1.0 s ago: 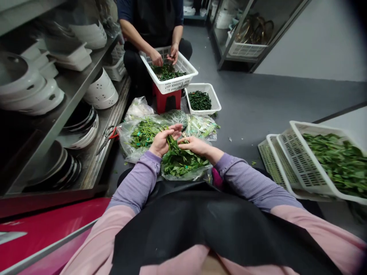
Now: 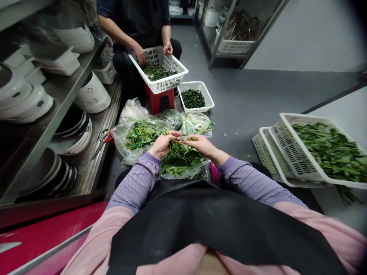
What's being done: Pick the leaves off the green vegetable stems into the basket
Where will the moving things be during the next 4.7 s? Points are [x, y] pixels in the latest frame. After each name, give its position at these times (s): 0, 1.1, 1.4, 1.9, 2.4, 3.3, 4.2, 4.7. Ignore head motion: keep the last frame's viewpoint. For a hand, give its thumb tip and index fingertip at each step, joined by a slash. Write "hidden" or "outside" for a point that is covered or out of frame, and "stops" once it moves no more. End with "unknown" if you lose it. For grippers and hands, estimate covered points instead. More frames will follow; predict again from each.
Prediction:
bunch of leafy green stems: [178, 150] [189, 140] [159, 146] [178, 148] [194, 151] [180, 155] [198, 151] [178, 151]
left hand: [216, 137]/[219, 133] [200, 127]/[201, 130] [198, 123]/[203, 127] [220, 133]/[227, 133] [214, 129]/[215, 130] [223, 139]/[219, 141] [193, 120]/[197, 124] [219, 134]/[226, 132]
right hand: [226, 140]/[226, 140] [231, 128]/[228, 133] [229, 135]/[232, 136] [216, 140]/[215, 141] [230, 137]/[230, 141] [223, 143]/[226, 146] [229, 140]/[231, 141] [215, 146]/[216, 144]

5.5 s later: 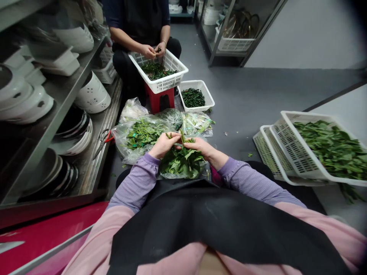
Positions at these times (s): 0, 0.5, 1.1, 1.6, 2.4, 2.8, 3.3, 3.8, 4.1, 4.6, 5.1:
bunch of leafy green stems: [183, 154] [183, 155] [186, 155] [186, 157] [184, 152] [185, 154] [183, 155] [186, 153] [185, 154] [181, 154] [208, 149]
left hand: [224, 136]/[223, 138] [223, 136]/[223, 139] [224, 141]/[224, 143] [223, 141]/[223, 142] [219, 132]/[220, 136] [217, 132]/[219, 134] [218, 132]/[219, 135] [216, 128]/[217, 132] [213, 127]/[215, 131] [213, 127]/[214, 130] [185, 120]/[183, 119]
right hand: [224, 143]/[221, 143] [222, 147]/[221, 146] [229, 149]/[228, 149] [227, 148]/[225, 146] [247, 126]/[244, 131] [238, 142]/[236, 142] [224, 150]/[224, 152] [239, 136]/[237, 140] [235, 149]/[233, 151] [225, 146]/[224, 149] [245, 138]/[245, 141]

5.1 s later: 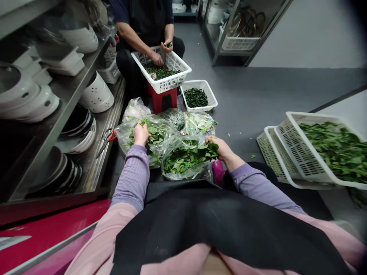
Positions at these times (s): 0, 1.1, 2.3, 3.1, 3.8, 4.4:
bunch of leafy green stems: [210, 149] [190, 154] [192, 154] [191, 156] [208, 158] [186, 151]
left hand: [188, 120]/[186, 119] [228, 131]/[236, 135] [230, 137]/[227, 140] [222, 133]/[219, 135] [183, 115]/[191, 120] [222, 126]/[234, 130]
right hand: [248, 139]/[247, 141] [227, 148]/[228, 147] [229, 147]/[230, 150] [230, 148]/[230, 151] [245, 145]/[245, 149] [223, 142]/[220, 141]

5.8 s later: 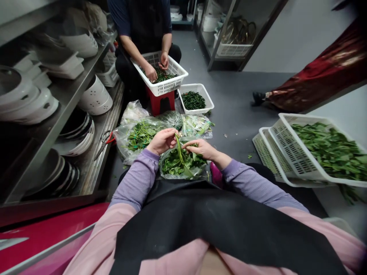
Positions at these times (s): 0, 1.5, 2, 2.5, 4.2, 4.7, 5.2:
bunch of leafy green stems: [185, 155] [228, 125] hidden hidden hidden hidden hidden
bundle of leafy green vegetables: hidden hidden hidden hidden [189, 159] [191, 156] [196, 169]
teal twist tie: hidden hidden hidden hidden hidden [180, 138] [187, 142]
left hand: [216, 131]/[217, 135] [220, 133]/[221, 130] [205, 138]/[205, 140] [235, 157]/[236, 157] unknown
right hand: [227, 147]/[223, 148] [274, 134]/[269, 137] unknown

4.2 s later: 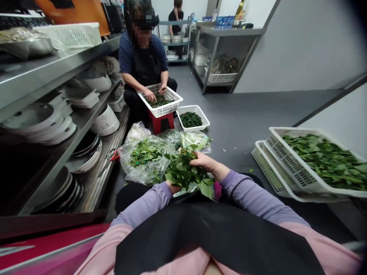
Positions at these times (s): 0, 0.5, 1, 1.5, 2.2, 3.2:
bundle of leafy green vegetables: [188, 170] [190, 167] [194, 178] [190, 177] [193, 172] [205, 153]
teal twist tie: hidden [182, 152] [187, 154] [185, 154] [186, 153] [195, 172]

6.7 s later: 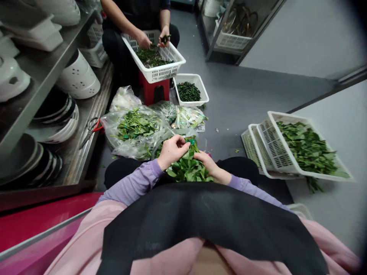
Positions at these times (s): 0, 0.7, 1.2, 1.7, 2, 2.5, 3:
bundle of leafy green vegetables: [190, 163] [206, 148] [211, 146] [207, 142] [200, 117] [183, 137] [174, 149]
teal twist tie: [192, 142] [172, 130] [147, 125] [130, 122] [136, 115] stops
left hand: [228, 143]/[225, 145] [211, 133]/[211, 135] [178, 115]/[178, 117] [175, 117]/[171, 120] [221, 124]/[220, 121] [233, 146]/[234, 133] [214, 130]/[216, 127]
right hand: [231, 153]/[228, 154] [242, 139]/[239, 138] [247, 137]/[248, 136] [243, 136]/[244, 135] [237, 126]/[238, 124] [221, 146]/[217, 135] [225, 141]/[221, 135]

